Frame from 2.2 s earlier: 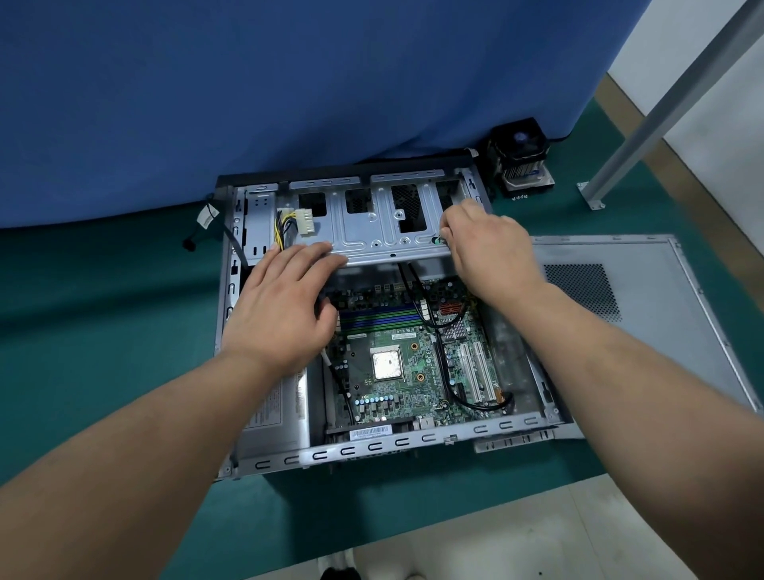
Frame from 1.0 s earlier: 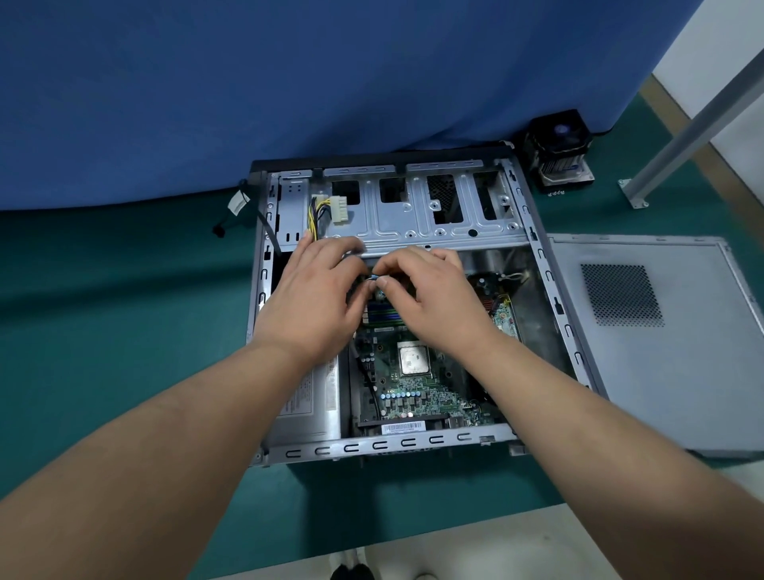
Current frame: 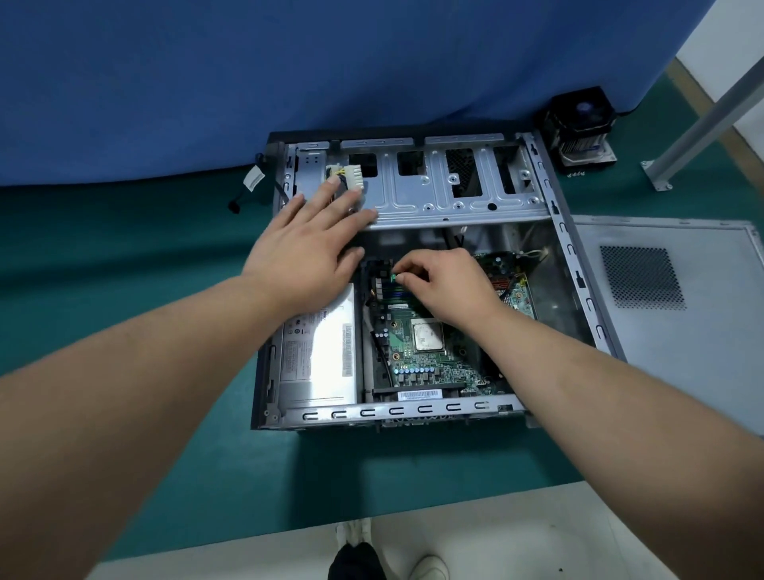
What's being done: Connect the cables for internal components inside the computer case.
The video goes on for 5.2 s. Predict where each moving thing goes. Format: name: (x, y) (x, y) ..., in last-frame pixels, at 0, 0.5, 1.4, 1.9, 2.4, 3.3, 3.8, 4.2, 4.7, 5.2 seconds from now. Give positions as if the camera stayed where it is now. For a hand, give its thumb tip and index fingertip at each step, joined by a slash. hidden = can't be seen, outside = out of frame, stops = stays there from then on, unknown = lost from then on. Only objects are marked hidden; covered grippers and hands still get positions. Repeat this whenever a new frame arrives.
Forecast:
left hand: (356, 241)/(370, 203) (341, 241)/(368, 203) stops
right hand: (397, 274)/(394, 270) (388, 263)/(376, 249) (380, 270)/(378, 275) (383, 267)/(378, 266) (383, 267)/(379, 267) (382, 266)/(379, 267) (380, 270)/(380, 271) (382, 271)/(386, 273) (382, 265)/(377, 260) (385, 266)/(376, 252)

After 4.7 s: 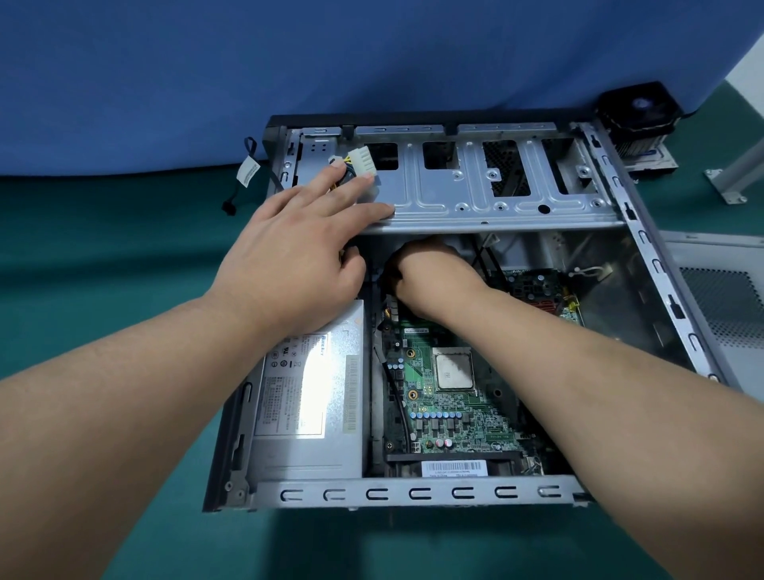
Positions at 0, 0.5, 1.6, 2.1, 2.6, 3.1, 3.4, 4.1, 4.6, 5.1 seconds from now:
yellow and black cable bundle with wide white connector: (347, 163) (347, 163) (347, 163) (347, 163) (347, 163) (347, 163) (347, 163) (351, 164) (345, 175) (334, 179)
left hand: (352, 246)/(389, 198) (353, 247)/(388, 198) (352, 248)/(387, 197) (352, 247)/(389, 196) (347, 248)/(386, 197) (351, 242)/(369, 164) (341, 209)/(311, 180) (337, 207)/(318, 226) (341, 215)/(323, 221) (341, 213)/(319, 224)
right hand: (398, 278)/(392, 272) (402, 279)/(391, 263) (435, 295)/(389, 292) (438, 302)/(389, 289) (431, 314)/(397, 281) (543, 298)/(552, 307) (538, 296)/(561, 315) (533, 296)/(568, 315) (513, 283)/(521, 299) (355, 147)/(359, 164)

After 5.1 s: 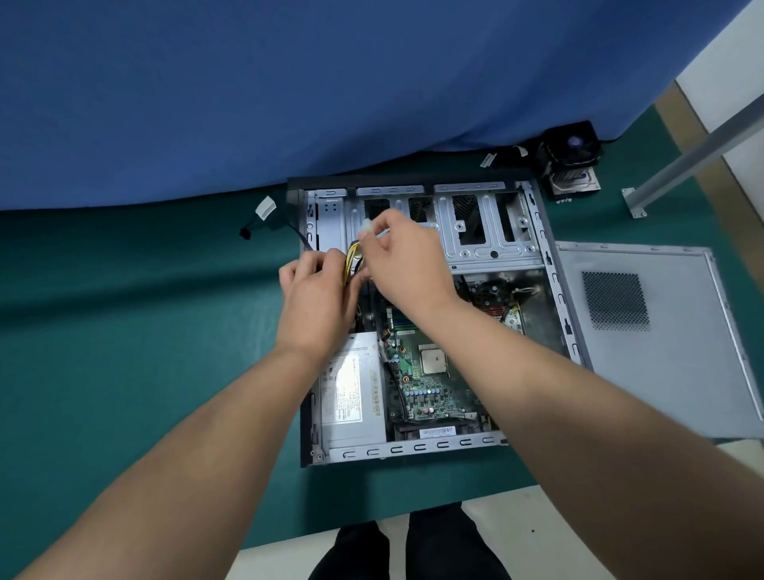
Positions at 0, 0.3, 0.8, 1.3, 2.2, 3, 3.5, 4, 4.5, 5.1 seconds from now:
thin yellow and black power cable: (355, 262) (368, 274) (428, 307) (426, 309) (421, 316) stops
yellow and black cable bundle with wide white connector: (352, 251) (335, 250) (344, 253) (368, 257) (388, 266) stops
left hand: (358, 274)/(341, 278) (340, 261)/(331, 272) (343, 261)/(340, 273) (365, 277)/(356, 264) (383, 286)/(381, 249) (383, 286)/(381, 243) stops
right hand: (367, 232)/(369, 240) (397, 256)/(403, 259) (465, 273)/(476, 269) (457, 301)/(465, 293) (441, 293)/(442, 294) (443, 286)/(426, 275) (443, 286)/(423, 275) (442, 285)/(424, 276) (437, 288)/(422, 271) (438, 286)/(424, 278)

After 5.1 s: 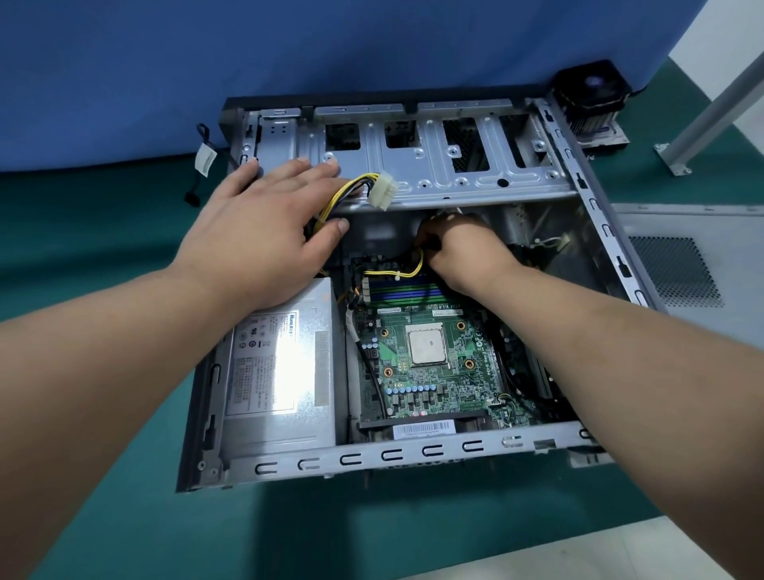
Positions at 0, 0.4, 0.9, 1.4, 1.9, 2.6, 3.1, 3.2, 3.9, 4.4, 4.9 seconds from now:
yellow and black cable bundle with wide white connector: (345, 190) (347, 194) (352, 205) (433, 298) (410, 284) (420, 276) stops
left hand: (342, 214)/(344, 164) (347, 221)/(352, 164) (356, 222)/(359, 175) (368, 226)/(369, 178) (365, 225)/(369, 179) (362, 222)/(369, 180) (360, 221)/(368, 178) stops
right hand: (431, 248)/(412, 242) (433, 263)/(420, 256) (373, 203)/(370, 190) (490, 287)/(485, 279) (461, 259)/(438, 256) (475, 248)/(448, 230) (471, 247)/(438, 227) (471, 247)/(437, 227) (466, 247)/(439, 225) (469, 251)/(442, 232) (472, 257)/(452, 249)

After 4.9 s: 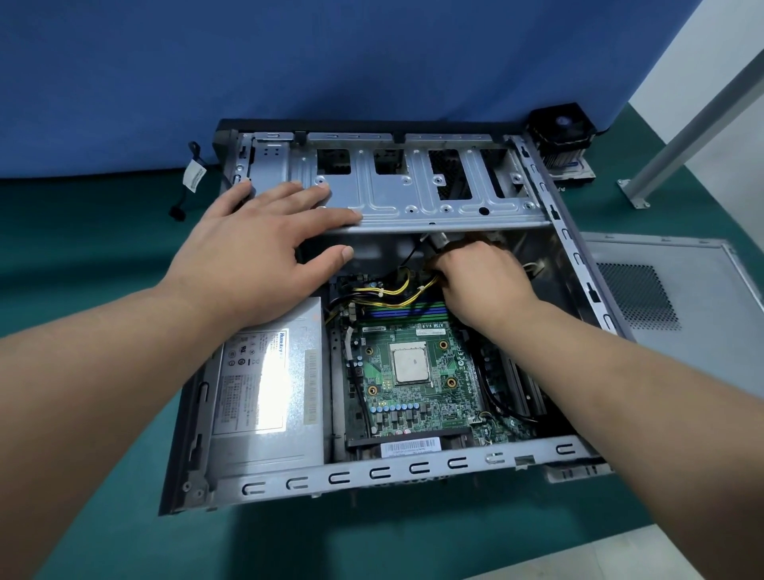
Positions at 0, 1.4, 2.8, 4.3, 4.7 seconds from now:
yellow and black cable bundle with wide white connector: (406, 301) (404, 311) (423, 274) stops
black cable with white label: (193, 176) (193, 176) (193, 176) (494, 101) (534, 157)
left hand: (347, 241)/(359, 202) (342, 242)/(357, 202) (241, 193)/(189, 165) (334, 233)/(358, 207) (332, 229)/(356, 215)
right hand: (454, 279)/(436, 271) (458, 300)/(435, 286) (482, 308)/(518, 323) (506, 25)/(464, 49) (594, 27)/(574, 60)

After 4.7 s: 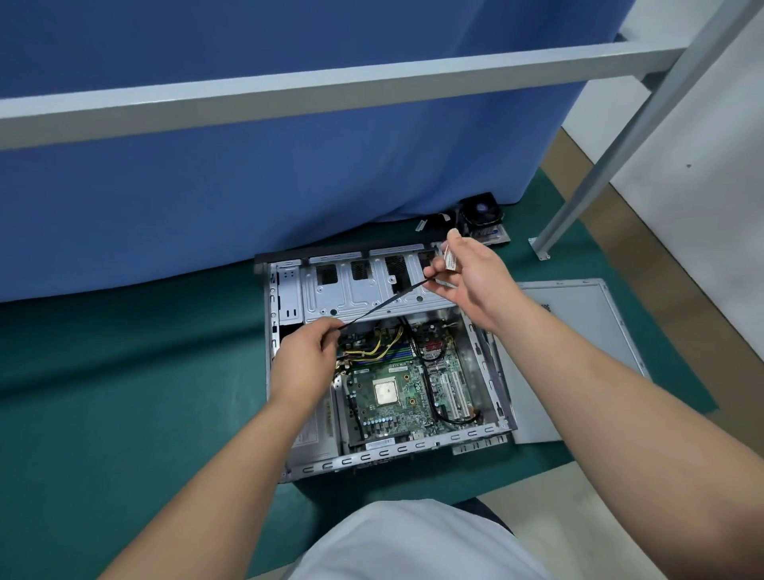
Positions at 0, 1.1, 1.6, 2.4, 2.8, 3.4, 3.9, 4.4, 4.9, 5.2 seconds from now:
black cable with white label: (449, 258) (394, 280) (371, 279) (358, 299) (373, 328) (391, 348) (434, 331) (431, 291) stops
left hand: (330, 334)/(343, 324) (335, 299)/(336, 290) (403, 292)/(405, 285) (399, 308)/(403, 313) (406, 342)/(409, 342) (422, 354)/(424, 353) (448, 351)/(447, 353) (439, 307)/(429, 292) (439, 314)/(430, 304) (435, 314)/(430, 311)
right hand: (447, 236)/(440, 249) (430, 266)/(430, 266) (409, 280)/(415, 288) (424, 298)/(424, 298) (404, 284)/(396, 258) (403, 281)/(401, 245) stops

